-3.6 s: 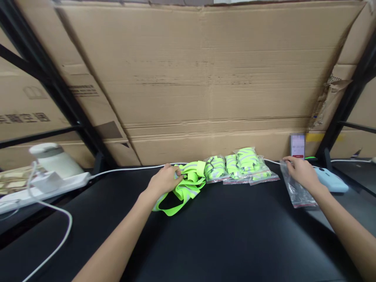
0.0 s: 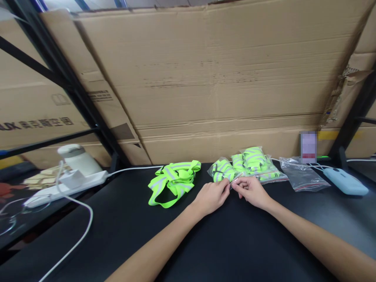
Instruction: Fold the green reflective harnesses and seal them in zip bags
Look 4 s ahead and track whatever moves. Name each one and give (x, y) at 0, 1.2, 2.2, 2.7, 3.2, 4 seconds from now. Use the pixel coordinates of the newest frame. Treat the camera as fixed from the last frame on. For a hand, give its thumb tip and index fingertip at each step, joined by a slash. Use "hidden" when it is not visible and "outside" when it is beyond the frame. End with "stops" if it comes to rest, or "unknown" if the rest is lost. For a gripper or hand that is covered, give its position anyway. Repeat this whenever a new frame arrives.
green reflective harness: (223, 171) (224, 174) (224, 175) (228, 170) (227, 186) (219, 174)
clear zip bag: (222, 172) (226, 177) (226, 179) (228, 171) (193, 157) (237, 165)
left hand: (228, 186)/(227, 190) (226, 182)/(224, 189) (211, 167)/(212, 163) (207, 163)/(208, 162) (174, 153)/(169, 152) (223, 176)/(218, 167)
right hand: (231, 185)/(231, 189) (239, 190)/(243, 191) (232, 186)/(243, 196) (236, 179)/(237, 179) (234, 190)/(244, 190) (227, 195)/(230, 171)

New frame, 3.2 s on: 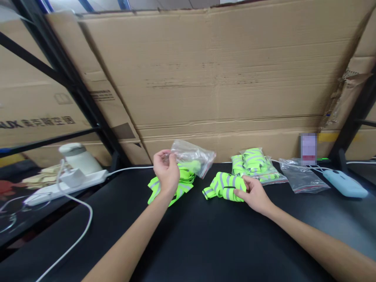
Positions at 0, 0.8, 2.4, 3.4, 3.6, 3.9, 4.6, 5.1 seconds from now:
green reflective harness: (226, 186) (219, 175) (214, 170) (216, 170) (216, 171) (212, 169) stops
clear zip bag: (193, 157) (239, 165) (302, 171) (295, 174) (294, 174) (306, 175) stops
green reflective harness: (254, 160) (254, 160) (254, 160) (254, 160) (254, 160) (254, 160) (263, 152) (240, 174)
clear zip bag: (254, 161) (254, 161) (254, 161) (254, 161) (254, 161) (254, 161) (264, 152) (242, 174)
left hand: (175, 153)/(169, 152) (223, 176)/(217, 167) (215, 185)/(227, 179) (215, 184)/(224, 171) (210, 186)/(222, 173) (204, 185)/(218, 168) (211, 184)/(220, 169) (226, 178)/(226, 179)
right hand: (233, 191)/(244, 191) (226, 195)/(230, 172) (304, 159)/(303, 162) (289, 175)/(281, 160) (291, 174)/(282, 161) (280, 164)/(275, 156) (278, 155)/(274, 152) (257, 170)/(253, 170)

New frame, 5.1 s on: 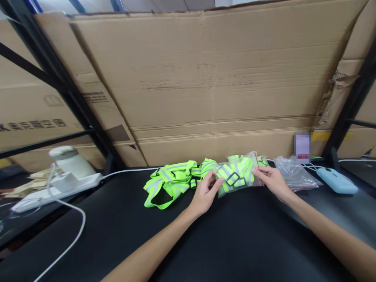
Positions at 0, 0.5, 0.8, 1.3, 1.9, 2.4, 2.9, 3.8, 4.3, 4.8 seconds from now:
green reflective harness: (235, 174) (232, 182) (233, 186) (217, 187) (216, 186) (216, 185) (217, 185) (217, 186) (228, 184) (246, 175)
clear zip bag: (237, 174) (235, 183) (236, 191) (228, 190) (228, 188) (228, 188) (228, 188) (228, 190) (231, 185) (236, 190)
left hand: (222, 178)/(221, 179) (216, 176)/(213, 173) (232, 193)/(224, 197) (240, 202)/(232, 207) (238, 202)/(236, 206) (235, 198)/(233, 205) (234, 198)/(233, 205) (234, 193)/(233, 200) (216, 175)/(217, 170) (226, 184)/(225, 180)
right hand: (252, 170)/(249, 170) (250, 176)/(250, 180) (244, 186)/(246, 189) (237, 195)/(240, 201) (238, 194)/(241, 200) (238, 198)/(239, 202) (240, 201)/(243, 208) (237, 194)/(245, 199) (244, 182)/(257, 191) (261, 163)/(258, 162)

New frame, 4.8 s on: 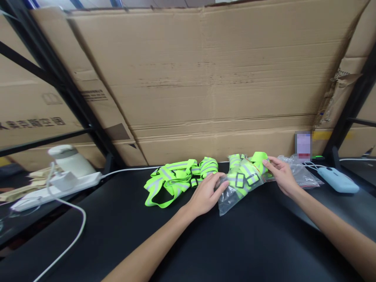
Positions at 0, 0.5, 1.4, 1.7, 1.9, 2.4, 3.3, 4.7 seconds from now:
green reflective harness: (248, 174) (267, 164) (226, 176) (191, 166) (183, 161) (185, 162) (182, 161) (181, 161)
clear zip bag: (238, 189) (236, 209) (192, 229) (192, 229) (192, 229) (195, 232) (233, 228) (283, 152)
left hand: (227, 182)/(227, 179) (223, 205)/(220, 208) (221, 181)/(223, 177) (195, 162)/(196, 158) (185, 157)/(185, 152) (186, 160)/(184, 162) (197, 164)/(195, 160) (207, 173)/(203, 167)
right hand: (262, 162)/(260, 161) (286, 147)/(286, 146) (249, 184)/(247, 180) (236, 248)/(222, 214) (233, 258)/(215, 211) (234, 228)/(219, 222) (241, 205)/(239, 198) (290, 159)/(280, 155)

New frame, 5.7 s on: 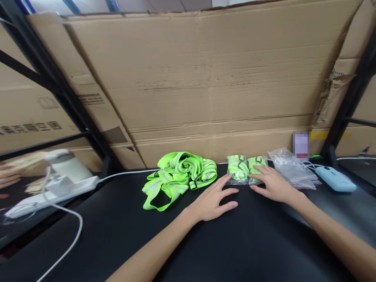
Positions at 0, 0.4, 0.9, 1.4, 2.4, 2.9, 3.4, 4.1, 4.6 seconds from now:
green reflective harness: (238, 167) (237, 167) (230, 167) (240, 168) (230, 180) (229, 180) (234, 178) stops
clear zip bag: (238, 170) (237, 170) (230, 168) (242, 169) (235, 181) (233, 184) (235, 182) stops
left hand: (236, 205)/(240, 190) (233, 200)/(235, 183) (231, 194)/(235, 173) (223, 179)/(219, 166) (218, 174)/(218, 183) (241, 202)/(235, 202) (241, 203)/(242, 204) (228, 188)/(225, 197) (238, 198)/(239, 203)
right hand: (254, 184)/(249, 176) (250, 186)/(242, 180) (245, 189)/(236, 179) (253, 172)/(250, 170) (251, 175)/(253, 186) (242, 192)/(240, 200) (240, 198)/(241, 206) (252, 190)/(258, 194) (249, 185)/(244, 180)

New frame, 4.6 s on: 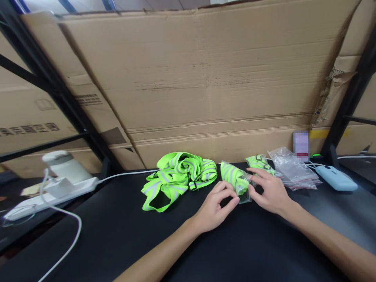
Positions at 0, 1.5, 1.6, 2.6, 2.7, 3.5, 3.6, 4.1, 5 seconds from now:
green reflective harness: (234, 178) (248, 169) (252, 166) (232, 190) (231, 190) (233, 192) (233, 192) (233, 192) (230, 197)
clear zip bag: (236, 182) (197, 163) (190, 152) (279, 146) (285, 157) (292, 167) (292, 166) (292, 159) (289, 166)
left hand: (237, 199)/(238, 203) (175, 156)/(174, 164) (172, 156)/(170, 164) (236, 199)/(237, 184) (234, 197)/(236, 188) (231, 199)/(238, 191) (231, 198)/(237, 191) (231, 199)/(238, 191) (225, 207)/(230, 200)
right hand: (249, 186)/(243, 180) (255, 170)/(262, 169) (256, 169)/(264, 168) (281, 149)/(283, 141) (287, 150)/(287, 140) (306, 168)/(290, 163) (308, 169)/(289, 163) (315, 155)/(304, 146) (266, 184)/(252, 171)

